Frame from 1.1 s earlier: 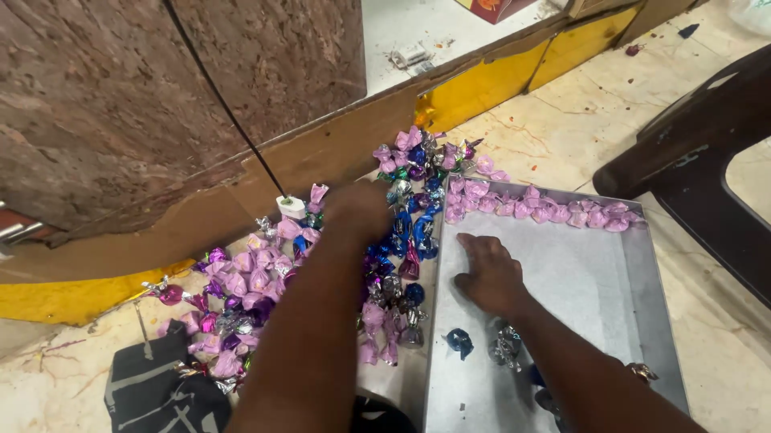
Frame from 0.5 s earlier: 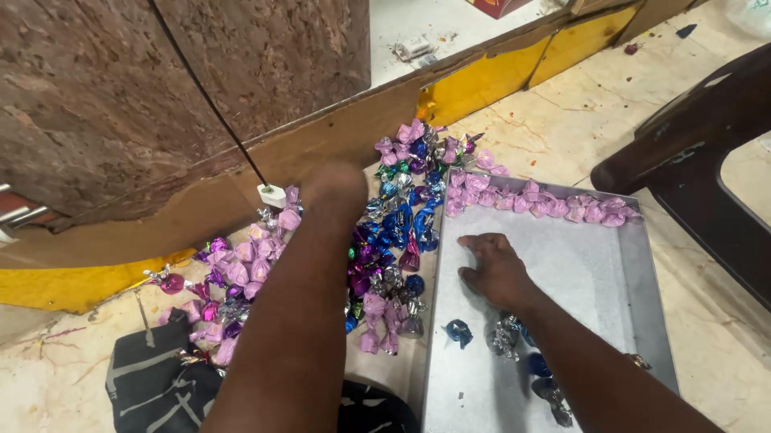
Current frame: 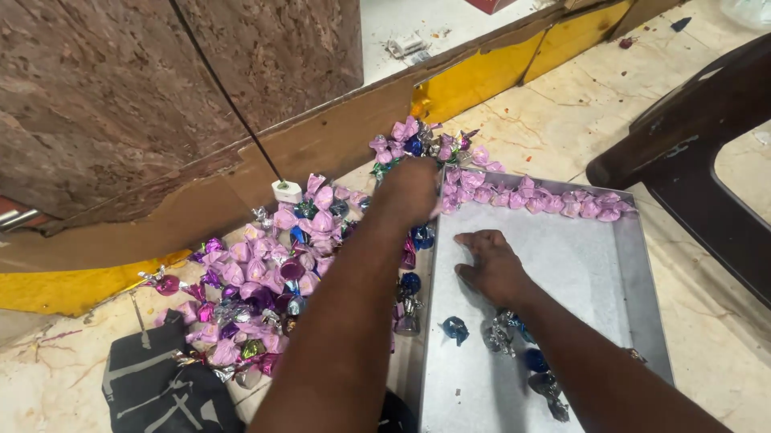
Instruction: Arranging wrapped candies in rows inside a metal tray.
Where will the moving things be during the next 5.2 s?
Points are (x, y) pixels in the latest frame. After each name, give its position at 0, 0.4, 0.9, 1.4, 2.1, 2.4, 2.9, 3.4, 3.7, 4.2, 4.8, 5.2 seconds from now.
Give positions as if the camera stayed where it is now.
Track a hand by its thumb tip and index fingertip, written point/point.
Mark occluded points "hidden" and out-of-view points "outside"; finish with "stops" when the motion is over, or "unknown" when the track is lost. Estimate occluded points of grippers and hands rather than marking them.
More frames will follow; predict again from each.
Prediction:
pink wrapped candy: (435, 210) (467, 249) (466, 246) (472, 230) (473, 214) (467, 211) (457, 208) stops
pink wrapped candy: (357, 198) (357, 198) (357, 198) (357, 198) (357, 198) (357, 198) (375, 183) (395, 167) (407, 157) (492, 231) (496, 230) (489, 244)
left hand: (429, 184)/(430, 181) (466, 215)/(459, 209) (478, 199)/(464, 205) (465, 189)/(460, 203) (455, 183)/(458, 199) (457, 184)/(458, 200) (362, 188)/(362, 177) (370, 200)/(368, 189) (406, 167)/(394, 154) (476, 224)/(476, 220) (473, 244)/(483, 228) (475, 245)/(486, 230)
right hand: (459, 271)/(461, 238) (463, 264)/(467, 230) (468, 258)/(465, 245) (469, 244)/(485, 245) (467, 255)/(475, 235) (462, 255)/(472, 223) (460, 259)/(482, 220) (463, 261)/(486, 218) (466, 259)/(482, 231) (485, 250)/(493, 221) (483, 251)/(502, 226) (489, 250)/(502, 245)

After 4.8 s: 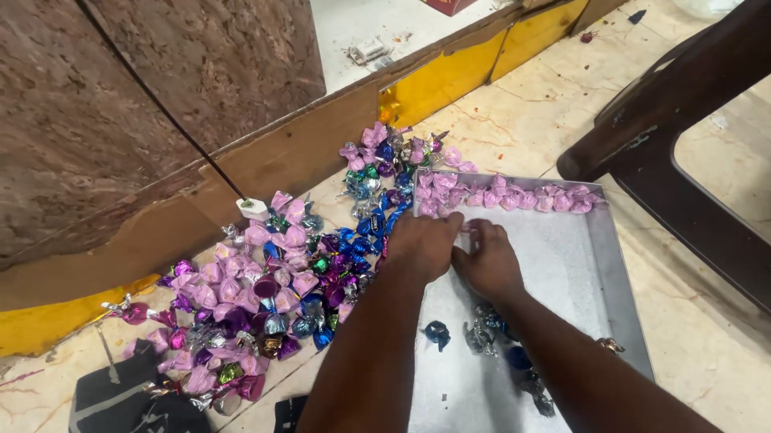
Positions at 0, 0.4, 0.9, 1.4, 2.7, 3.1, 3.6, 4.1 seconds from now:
pink wrapped candy: (464, 229) (459, 243) (459, 214) (457, 211) (457, 211) (457, 211) hidden hidden
pink wrapped candy: (295, 236) (295, 236) (295, 236) hidden hidden (350, 229) (470, 231) (495, 230)
left hand: (442, 245)/(450, 228) (444, 246)/(454, 230) (450, 250)/(456, 228) (316, 194)/(312, 184) (317, 202)/(322, 177) (352, 217)/(358, 192) (451, 234)/(462, 220) (480, 224)/(481, 222)
right hand: (454, 251)/(470, 224) (459, 249)/(472, 243) (458, 257)/(465, 224) (452, 258)/(467, 219) (452, 262)/(464, 231) (452, 263)/(465, 236) (461, 247)/(469, 219) (511, 213)/(489, 236)

